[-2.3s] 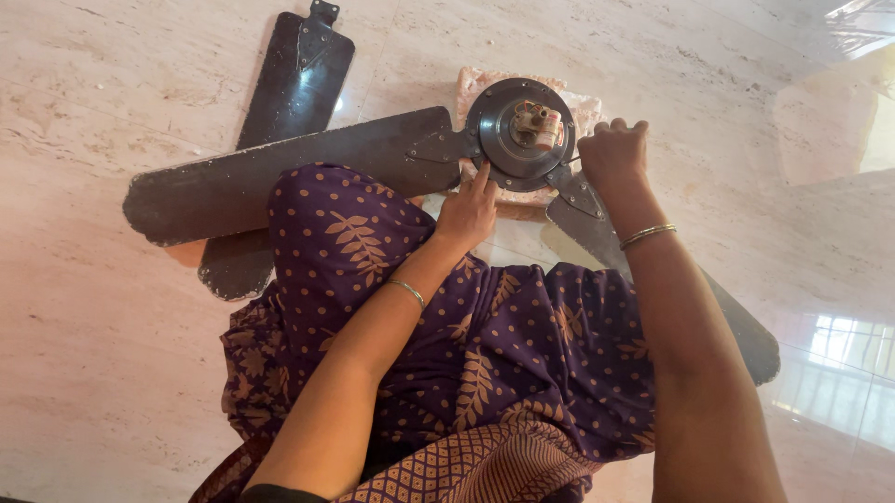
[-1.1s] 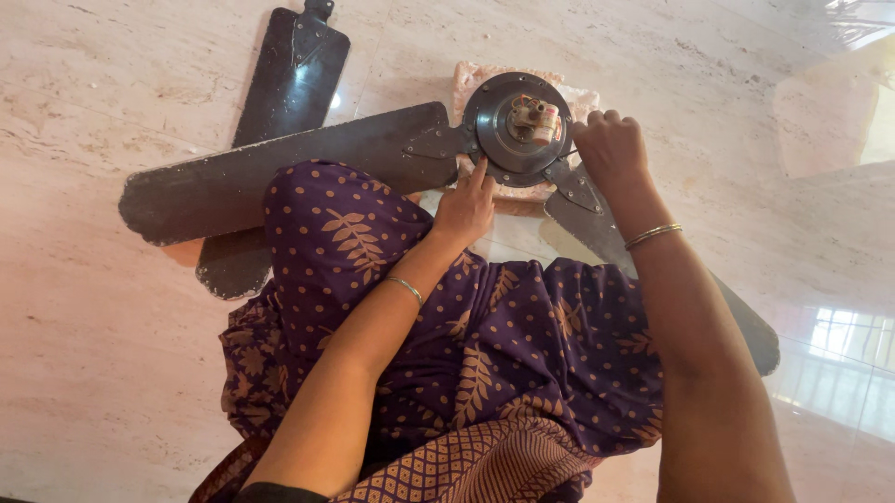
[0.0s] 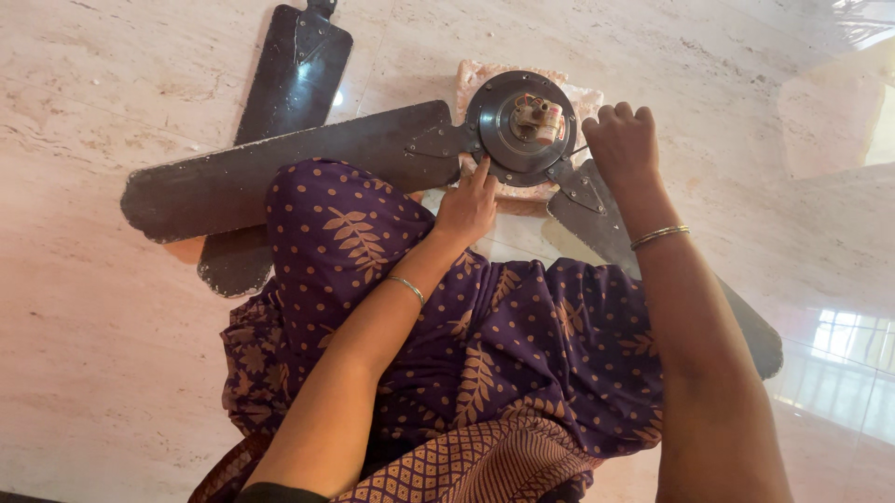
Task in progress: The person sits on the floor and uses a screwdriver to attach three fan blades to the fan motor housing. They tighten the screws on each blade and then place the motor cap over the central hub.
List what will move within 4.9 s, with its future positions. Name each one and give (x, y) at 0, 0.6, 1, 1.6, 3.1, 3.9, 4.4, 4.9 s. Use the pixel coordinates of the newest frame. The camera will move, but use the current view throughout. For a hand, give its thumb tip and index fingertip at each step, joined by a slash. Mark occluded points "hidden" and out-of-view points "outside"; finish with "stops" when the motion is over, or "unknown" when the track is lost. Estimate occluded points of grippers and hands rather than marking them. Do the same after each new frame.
green-handled screwdriver: (583, 148) (586, 154) (574, 156) hidden (569, 160) (582, 152) (578, 154) (574, 156)
right hand: (604, 133)/(599, 137) (589, 164)/(608, 161) (578, 149)/(595, 153) (580, 153)/(585, 153) (566, 165)/(590, 157) (591, 161)/(594, 151) (591, 159)/(593, 155) (580, 164)/(593, 155)

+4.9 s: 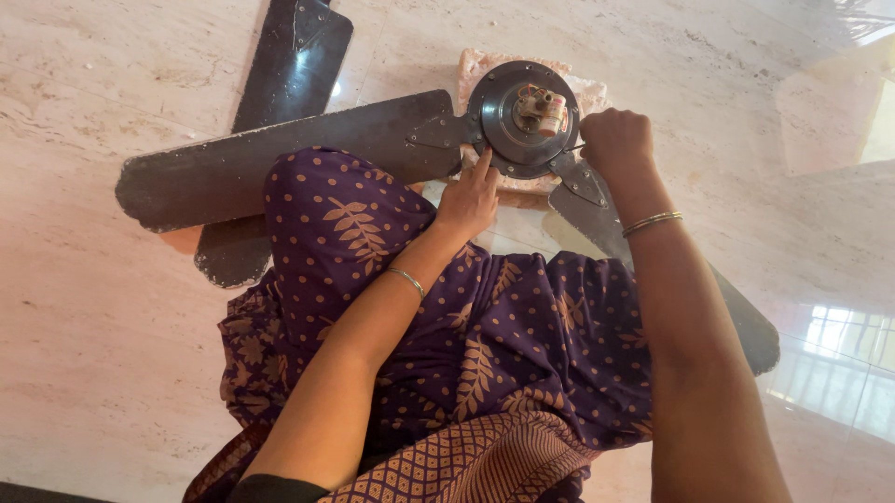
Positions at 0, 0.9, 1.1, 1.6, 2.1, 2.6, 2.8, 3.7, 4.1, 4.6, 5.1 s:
green-handled screwdriver: (579, 147) (564, 197) (561, 209) (522, 236) (526, 241) (522, 241) (522, 241) hidden hidden hidden hidden
dark brown fan blade: (280, 108) (280, 108) (280, 108) (280, 108) (280, 108) (280, 108) (280, 108) (280, 86) (286, 88) (317, 32) outside
left hand: (495, 200)/(489, 174) (493, 200)/(490, 173) (493, 199)/(490, 174) (489, 206)/(493, 169) (488, 212)/(496, 168) (484, 212)/(496, 168) (485, 214)/(495, 169) (287, 101)/(227, 68) (295, 112)/(236, 81) (312, 14)/outside (405, 4)/(407, 2)
right hand: (585, 155)/(598, 146) (583, 185)/(593, 174) (557, 214)/(565, 202) (528, 242)/(534, 230) (526, 244)/(531, 237) (522, 245)/(529, 239) (521, 245)/(528, 240) (515, 245)/(522, 241) stops

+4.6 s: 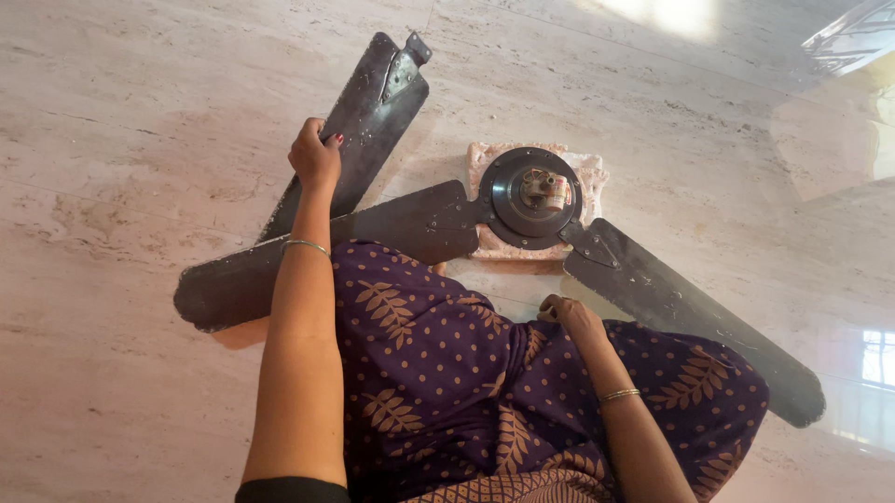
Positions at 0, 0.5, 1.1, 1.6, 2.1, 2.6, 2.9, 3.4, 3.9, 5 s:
dark brown fan blade: (345, 156) (384, 133) (416, 213) (498, 251) (539, 214) (538, 158) (596, 70) outside (589, 1) (550, 20)
left hand: (337, 136)/(322, 126) (417, 129)/(419, 128) (440, 190)/(445, 189) (544, 254)/(552, 258) (631, 315)/(663, 317) (537, 283)/(516, 238) (547, 233)/(541, 201) (544, 91)/(537, 81) (539, 98)/(532, 94) (528, 102)/(516, 90)
right hand: (540, 312)/(546, 307) (540, 309)/(543, 305) (542, 305)/(548, 292) (607, 312)/(626, 289) (589, 323)/(598, 313) (569, 325)/(575, 314) (579, 258)/(587, 248) (584, 134)/(593, 125) (583, 139)/(593, 119) (602, 193)/(604, 190)

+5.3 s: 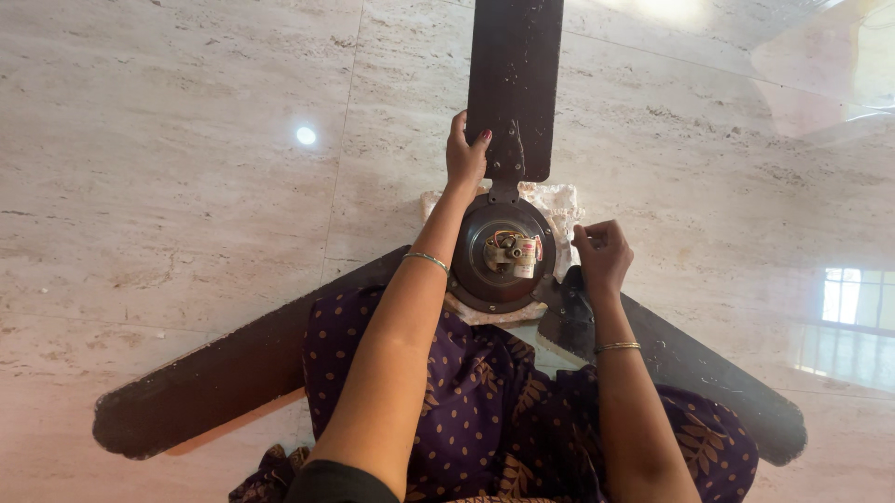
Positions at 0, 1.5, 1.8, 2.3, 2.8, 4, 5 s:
small metal screw: (576, 231) (511, 201) stops
right hand: (577, 231)/(586, 234) (510, 200)/(520, 197) (509, 199)/(521, 204) (515, 198)/(513, 195) (518, 196)/(519, 195) (521, 196)/(519, 186) (509, 190)/(526, 199)

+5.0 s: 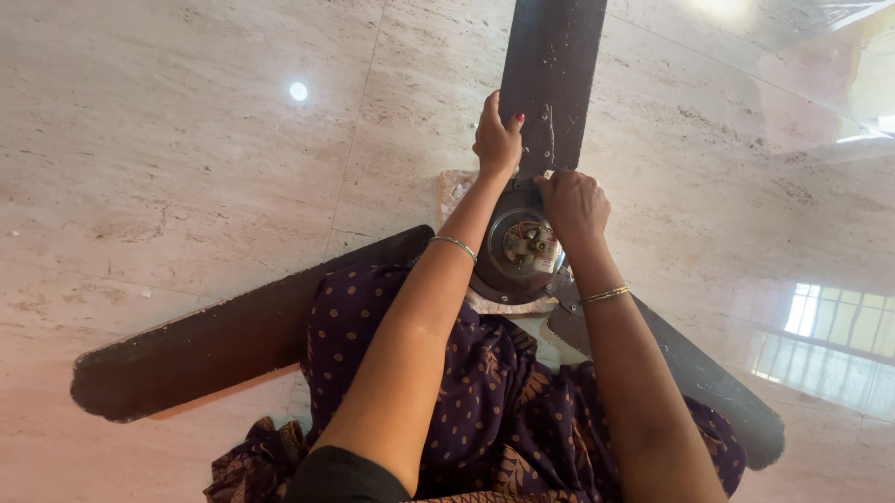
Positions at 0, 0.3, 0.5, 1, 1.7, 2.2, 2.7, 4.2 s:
small metal screw: hidden hidden hidden hidden hidden (593, 228) (561, 188) (518, 181)
right hand: (538, 178)/(553, 189) (540, 187)/(548, 190) (542, 186)/(550, 183) (539, 176)/(550, 188) (553, 169)/(564, 192) (595, 236)/(591, 225) (568, 192)/(569, 181) (523, 180)/(531, 182)

